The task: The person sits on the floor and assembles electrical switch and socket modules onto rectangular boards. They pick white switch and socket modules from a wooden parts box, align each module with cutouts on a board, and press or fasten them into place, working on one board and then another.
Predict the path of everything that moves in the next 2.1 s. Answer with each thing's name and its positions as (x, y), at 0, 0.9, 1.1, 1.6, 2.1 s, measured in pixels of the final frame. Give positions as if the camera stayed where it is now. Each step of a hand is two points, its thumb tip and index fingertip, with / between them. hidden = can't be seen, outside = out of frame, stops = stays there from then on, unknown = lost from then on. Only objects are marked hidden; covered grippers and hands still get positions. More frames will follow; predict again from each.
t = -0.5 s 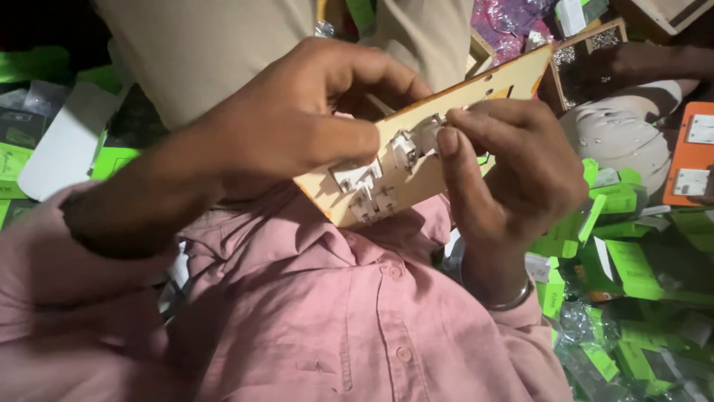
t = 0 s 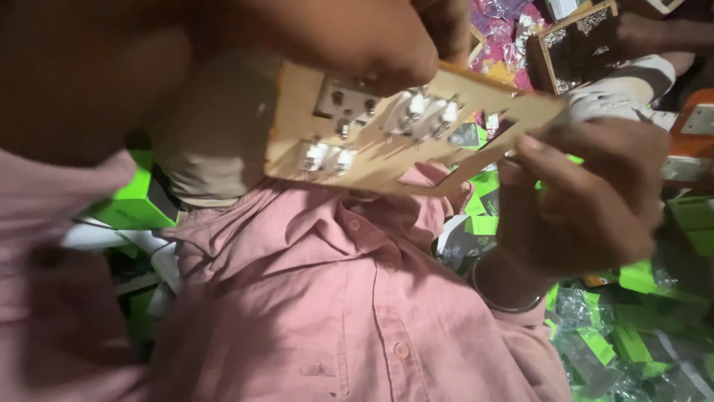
cream switchboard panel with white modules: (390, 132) (338, 165) stops
left hand: (431, 82)/(458, 75) (389, 118)/(384, 115) (389, 119)/(387, 113) (388, 115)/(382, 119) (390, 114)/(378, 124)
right hand: (491, 136)/(511, 127) (398, 150)/(408, 133) (404, 149)/(410, 138) (405, 147)/(410, 136) (402, 142)/(407, 133)

